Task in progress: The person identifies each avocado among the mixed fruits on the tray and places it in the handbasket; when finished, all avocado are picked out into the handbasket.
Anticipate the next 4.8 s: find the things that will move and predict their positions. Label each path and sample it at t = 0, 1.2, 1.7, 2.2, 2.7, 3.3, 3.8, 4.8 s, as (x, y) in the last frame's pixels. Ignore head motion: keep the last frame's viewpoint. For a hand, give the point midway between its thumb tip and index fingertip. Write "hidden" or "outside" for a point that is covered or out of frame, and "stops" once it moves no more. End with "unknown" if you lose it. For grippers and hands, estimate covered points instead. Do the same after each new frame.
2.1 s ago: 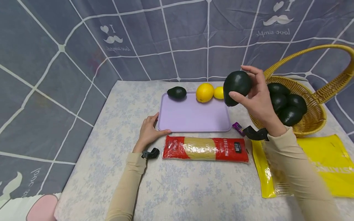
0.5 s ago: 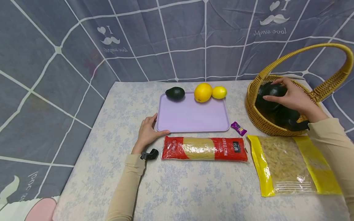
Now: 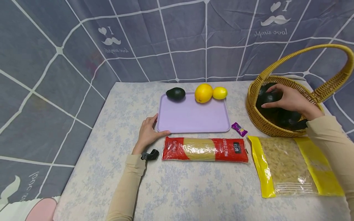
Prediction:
dark green avocado: (269, 101) (269, 109) (267, 110) (263, 110) stops
right hand: (263, 98) (261, 106) (266, 105) (261, 106) (244, 100) (198, 82) (180, 80) (173, 89)

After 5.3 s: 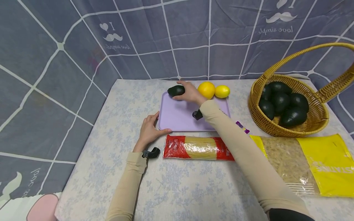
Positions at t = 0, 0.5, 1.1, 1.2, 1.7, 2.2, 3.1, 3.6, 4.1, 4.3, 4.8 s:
dark green avocado: (176, 91) (176, 92) (176, 93) (176, 93) (177, 94) (177, 94) (177, 95) (174, 88) (178, 76) (184, 72) (221, 72)
right hand: (173, 90) (173, 91) (174, 92) (174, 93) (174, 94) (175, 95) (174, 95) (171, 87) (177, 76) (184, 72) (222, 72)

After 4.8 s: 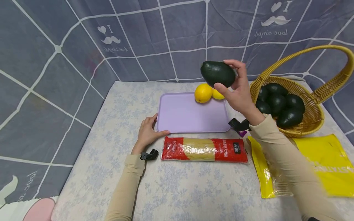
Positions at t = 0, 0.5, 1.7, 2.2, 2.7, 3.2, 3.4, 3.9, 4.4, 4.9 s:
dark green avocado: (218, 74) (277, 77) (295, 99) (286, 108) (283, 112) (282, 114) (281, 116) (281, 118) stops
right hand: (219, 74) (280, 76) (292, 94) (283, 104) (279, 107) (279, 111) (279, 113) (280, 115) stops

